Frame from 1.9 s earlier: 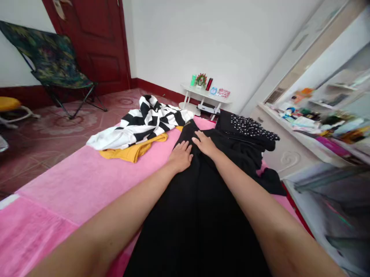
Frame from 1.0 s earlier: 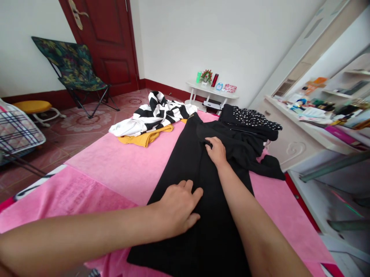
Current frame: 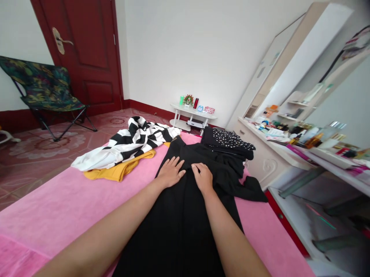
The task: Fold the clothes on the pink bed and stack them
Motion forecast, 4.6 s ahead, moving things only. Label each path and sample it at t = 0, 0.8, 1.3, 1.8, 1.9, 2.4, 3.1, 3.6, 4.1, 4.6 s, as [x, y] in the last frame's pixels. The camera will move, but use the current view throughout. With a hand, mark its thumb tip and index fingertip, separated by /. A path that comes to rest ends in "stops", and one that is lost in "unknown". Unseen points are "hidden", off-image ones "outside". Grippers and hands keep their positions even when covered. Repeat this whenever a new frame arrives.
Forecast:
black top with gold-patterned V-neck: [188, 199] [188, 199] [191, 198] [185, 202] [185, 203] [187, 211] [181, 214] [186, 202] [191, 195] [190, 196]
left hand: [185, 170]/[184, 161] [186, 174]/[188, 167] unknown
right hand: [194, 166]/[191, 167] [218, 173]/[222, 167] [233, 165]/[236, 167] [188, 179]/[184, 179] [166, 216]/[163, 208] [196, 203]/[199, 186] outside/[181, 270] [179, 189]/[176, 176] [171, 195]/[170, 179] [172, 194]/[171, 179]

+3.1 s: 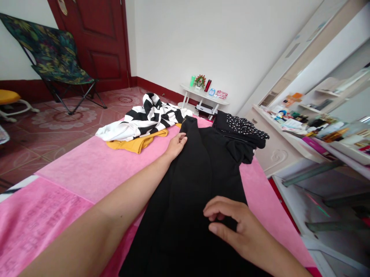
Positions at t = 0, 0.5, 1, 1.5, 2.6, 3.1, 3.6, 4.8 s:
black top with gold-patterned V-neck: [197, 186] [199, 178] [204, 172] [201, 174] [198, 174] [198, 174] [200, 173] [199, 185]
left hand: [186, 138]/[187, 135] [188, 142]/[188, 134] [198, 136]/[200, 131] [195, 134]/[194, 129] [196, 147]/[193, 139] [203, 154]/[199, 143] [203, 153]/[198, 142] [193, 149]/[196, 140]
right hand: [208, 235]/[201, 224] [194, 165]/[192, 154] [187, 170]/[185, 156] [187, 170]/[186, 156] [212, 159]/[211, 164] [212, 159]/[211, 163] unknown

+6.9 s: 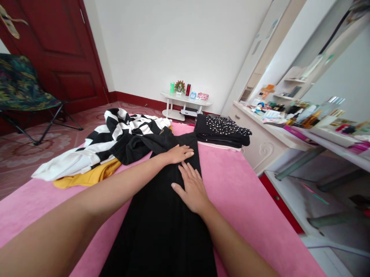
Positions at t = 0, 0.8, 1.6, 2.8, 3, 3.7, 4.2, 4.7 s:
black top with gold-patterned V-neck: [169, 192] [161, 234] [157, 244] [169, 196] [169, 196] [165, 244] [170, 214] [172, 193]
left hand: [190, 152]/[192, 148] [168, 245]/[177, 242] outside [126, 142]/[123, 136] [128, 142]/[125, 140] unknown
right hand: [174, 184]/[179, 166] outside unknown

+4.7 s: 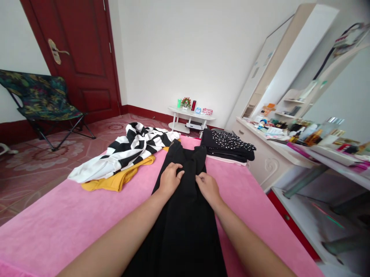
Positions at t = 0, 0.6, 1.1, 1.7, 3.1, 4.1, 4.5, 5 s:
black top with gold-patterned V-neck: [183, 202] [182, 197] [181, 198] [180, 208] [183, 188] stops
left hand: [182, 171]/[182, 167] [176, 166]/[175, 169] [183, 167]/[186, 163] [188, 190]/[185, 166] unknown
right hand: [197, 175]/[197, 180] [202, 147]/[205, 153] [195, 152]/[196, 147] [192, 173]/[193, 164] [204, 179]/[204, 178] [196, 170]/[201, 163] [201, 186]/[203, 176] [202, 215]/[200, 202]

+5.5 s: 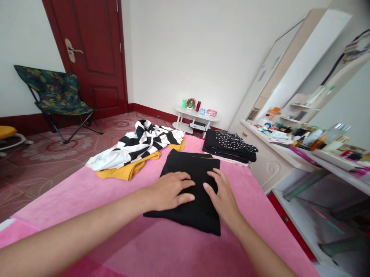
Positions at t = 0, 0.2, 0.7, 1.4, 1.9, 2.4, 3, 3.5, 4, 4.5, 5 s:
black top with gold-patterned V-neck: [188, 191] [186, 190] [188, 177] [193, 178] [191, 176] [193, 176] [192, 172] [193, 175] stops
left hand: [193, 199]/[194, 187] [187, 170]/[187, 161] [182, 140]/[176, 129] [164, 174]/[174, 177] [196, 181]/[197, 168] [198, 179]/[199, 169] [211, 196]/[215, 187] [206, 182]/[207, 180] [207, 198]/[212, 182] [219, 231]/[226, 205] [177, 161]/[177, 158]
right hand: [205, 185]/[206, 179] [200, 172]/[204, 164] [212, 147]/[213, 144] [224, 191]/[215, 182] [198, 176]/[200, 166] [219, 176]/[218, 179] [216, 183]/[219, 182] [217, 202]/[218, 195] [216, 189]/[217, 188] [207, 176]/[207, 178] [207, 177]/[206, 178]

